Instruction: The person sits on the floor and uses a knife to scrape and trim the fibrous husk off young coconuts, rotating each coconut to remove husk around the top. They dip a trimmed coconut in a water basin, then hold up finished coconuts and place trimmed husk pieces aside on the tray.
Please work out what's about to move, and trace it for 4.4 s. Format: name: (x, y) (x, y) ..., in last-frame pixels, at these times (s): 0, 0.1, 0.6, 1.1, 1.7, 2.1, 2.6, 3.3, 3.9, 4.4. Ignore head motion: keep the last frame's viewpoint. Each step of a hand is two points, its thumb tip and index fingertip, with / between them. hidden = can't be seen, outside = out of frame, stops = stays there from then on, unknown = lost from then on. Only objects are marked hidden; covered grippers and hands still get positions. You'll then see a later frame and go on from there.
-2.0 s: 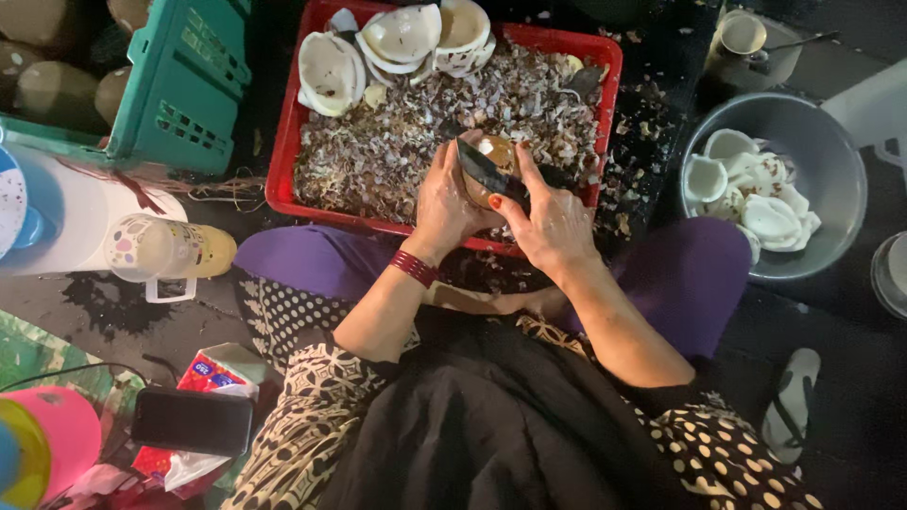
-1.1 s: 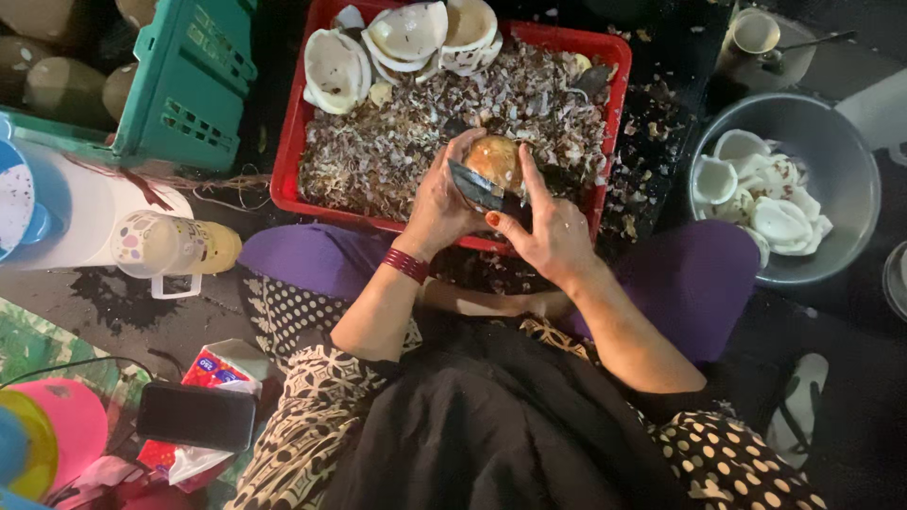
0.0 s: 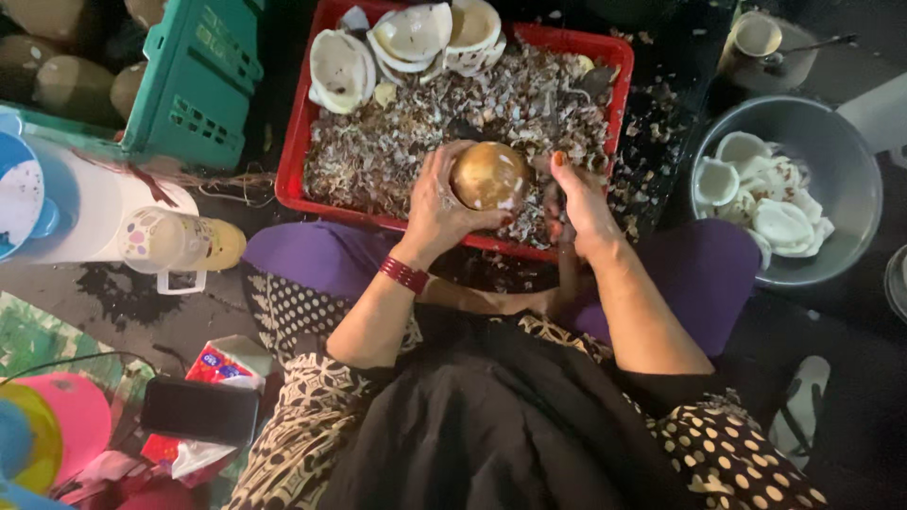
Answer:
large knife with wooden handle: (556, 198) (551, 184) (551, 155) (500, 204) (500, 211) (515, 154) (511, 112) stops
black-handled peeler: (564, 180) (564, 180) (564, 180) (564, 180) (564, 180) hidden hidden (558, 137) (512, 136) (467, 170)
left hand: (502, 218)/(466, 147) (502, 218)/(471, 145) (501, 226)/(475, 141) (512, 219)/(481, 139) (517, 216)/(481, 139) (513, 217)/(480, 140) (508, 216)/(489, 140) (507, 221)/(477, 139) (515, 214)/(476, 138) (513, 210)/(483, 137)
right hand: (555, 159)/(538, 177) (556, 158)/(546, 194) (553, 163)/(558, 138) (497, 215)/(520, 156) (501, 221)/(526, 150) (507, 174)/(524, 134) (549, 158)/(533, 136) (551, 171)/(543, 148) (513, 152)/(510, 144) (506, 166)/(503, 161)

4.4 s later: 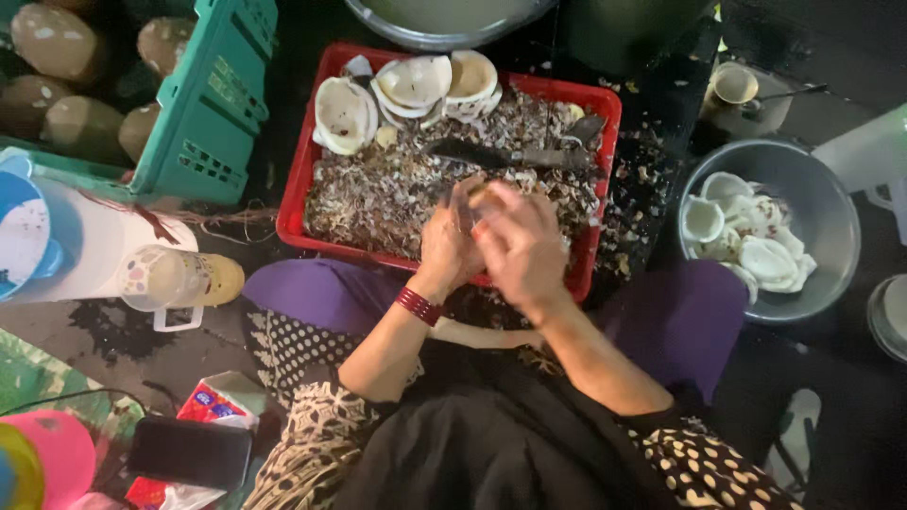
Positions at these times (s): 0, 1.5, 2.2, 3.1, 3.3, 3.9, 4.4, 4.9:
coconut: (480, 205) (486, 209) (486, 205) (487, 215) (493, 219) (491, 206) (496, 216) (499, 217)
black-handled peeler: (465, 210) (461, 217) (461, 209) (486, 194) (512, 181) (476, 219) (522, 183) (522, 182)
right hand: (502, 205)/(499, 200) (504, 206)/(501, 204) (503, 209)/(503, 191) (508, 195)/(502, 191) (509, 191)/(504, 190) (509, 216)/(514, 193) (515, 192)/(504, 193) (517, 186)/(512, 183)

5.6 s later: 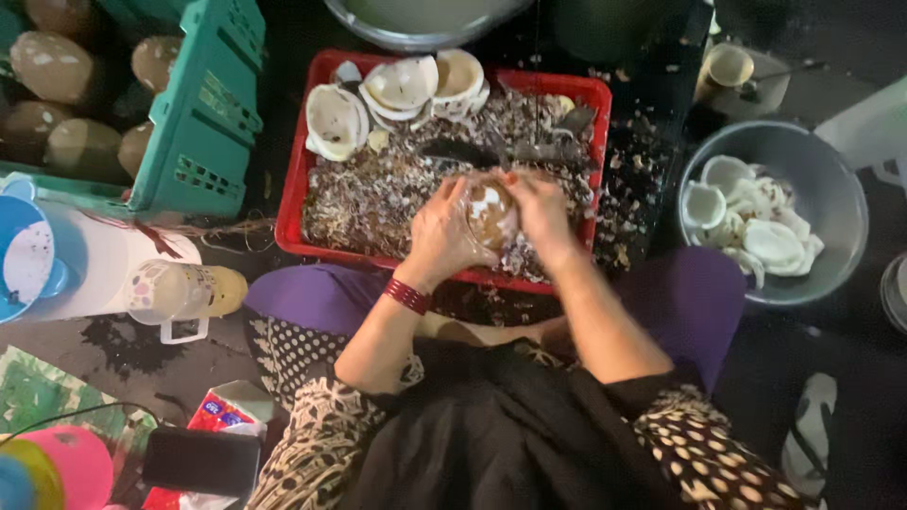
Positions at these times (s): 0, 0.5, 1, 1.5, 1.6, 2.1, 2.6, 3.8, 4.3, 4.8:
black-handled peeler: (506, 170) (522, 199) (491, 186) (504, 165) (520, 197) (506, 176) (503, 178) (521, 200) (499, 184) (485, 181)
left hand: (494, 253)/(486, 181) (501, 254)/(487, 185) (502, 238)/(481, 174) (502, 247)/(490, 174) (499, 257)/(494, 176) (502, 245)/(483, 175) (498, 251)/(477, 171) (498, 258)/(495, 179) (496, 236)/(484, 172) (503, 234)/(484, 176)
right hand: (498, 188)/(486, 186) (517, 177)/(508, 177) (507, 190)/(504, 188) (509, 189)/(503, 183) (506, 190)/(500, 180) (509, 184)/(496, 193) (502, 189)/(497, 195) (517, 182)/(509, 177) (498, 192)/(495, 180) (505, 191)/(499, 190)

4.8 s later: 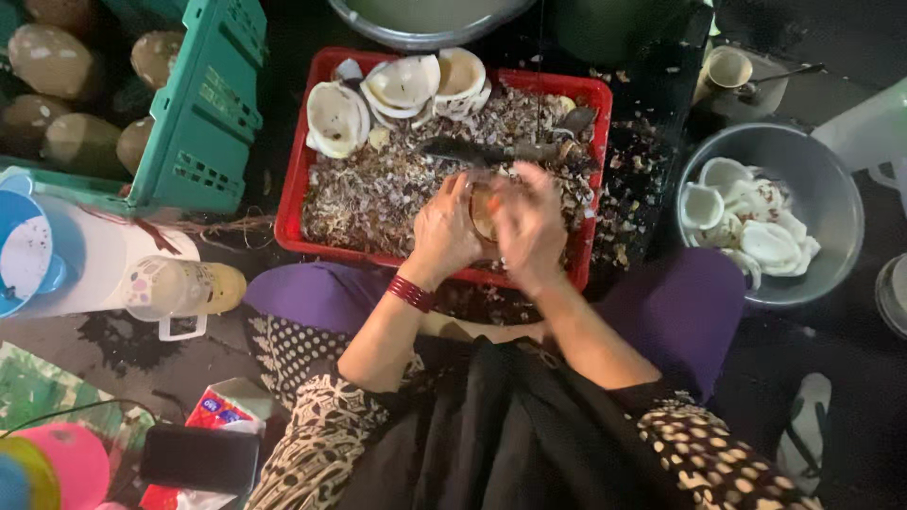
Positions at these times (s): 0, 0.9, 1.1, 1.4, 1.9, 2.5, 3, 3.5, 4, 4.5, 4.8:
black-handled peeler: (485, 180) (506, 171) (469, 202) (501, 176) (502, 177) (497, 176) (522, 197) (502, 173) (454, 202) (487, 159) (526, 181)
left hand: (503, 233)/(485, 175) (500, 245)/(484, 178) (500, 249)/(482, 178) (497, 252)/(481, 177) (501, 239)/(477, 167) (494, 253)/(477, 179) (500, 253)/(487, 173) (497, 231)/(480, 172) (502, 241)/(483, 176) (497, 251)/(480, 174) (498, 253)/(471, 172)
right hand: (505, 191)/(499, 190) (509, 190)/(503, 188) (500, 201)/(498, 198) (498, 184)/(493, 185) (506, 192)/(500, 185) (499, 184)/(493, 179) (518, 172)/(505, 175) (493, 183)/(491, 193) (493, 193)/(498, 188) (496, 180)/(490, 184) (532, 173)/(514, 169)

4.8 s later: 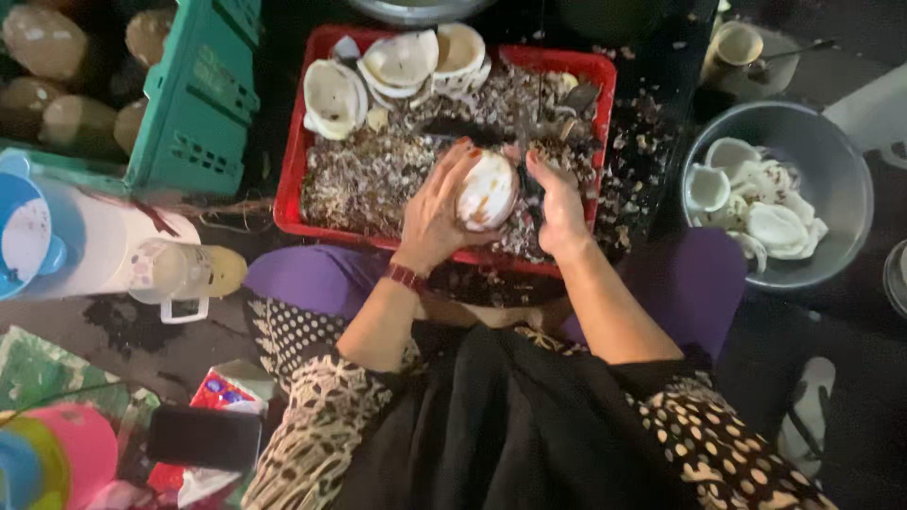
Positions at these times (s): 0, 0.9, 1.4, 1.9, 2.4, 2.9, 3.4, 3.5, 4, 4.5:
black-handled peeler: (527, 163) (502, 158) (513, 162) (539, 179) (506, 152) (504, 160) (521, 165) (533, 167) (514, 157) (531, 148)
left hand: (498, 236)/(471, 154) (512, 212)/(488, 156) (502, 206)/(489, 156) (509, 224)/(485, 150) (512, 215)/(487, 154) (491, 202)/(476, 159) (506, 231)/(486, 158) (504, 229)/(483, 158) (513, 225)/(483, 158) (499, 235)/(499, 158)
right hand: (534, 154)/(515, 151) (510, 168)/(500, 164) (507, 176)/(505, 175) (541, 153)/(522, 155) (502, 174)/(499, 167) (513, 167)/(512, 159) (522, 158)/(517, 161) (535, 154)/(523, 150) (512, 174)/(505, 170) (539, 161)/(527, 159)

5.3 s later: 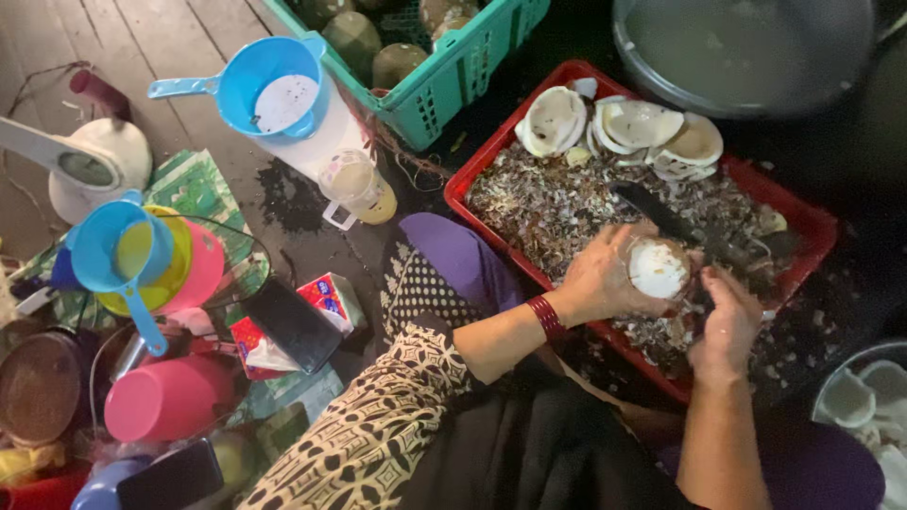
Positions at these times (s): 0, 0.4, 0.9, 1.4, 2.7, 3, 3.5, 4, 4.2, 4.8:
coconut: (658, 268) (643, 274) (630, 264) (628, 269) (641, 275) (634, 276) (639, 277) (634, 277) (641, 280) (630, 266)
black-handled peeler: (713, 262) (695, 292) (657, 251) (661, 253) (675, 279) (672, 288) (675, 256) (634, 248) (674, 255) (639, 246)
left hand: (663, 314)/(654, 231) (634, 310)/(655, 239) (634, 307)/(646, 234) (627, 308)/(648, 241) (668, 292)/(693, 186) (623, 317)/(642, 232) (639, 309)/(646, 239) (636, 313)/(650, 238) (627, 318)/(652, 243) (635, 305)/(648, 229)
right hand: (707, 268)/(696, 252) (704, 277)/(691, 270) (644, 273)/(652, 257) (658, 264)/(646, 258) (691, 264)/(672, 251) (691, 265)/(671, 258) (665, 273)/(651, 264) (667, 267)/(671, 258) (669, 264)/(657, 258) (664, 271)/(665, 259)

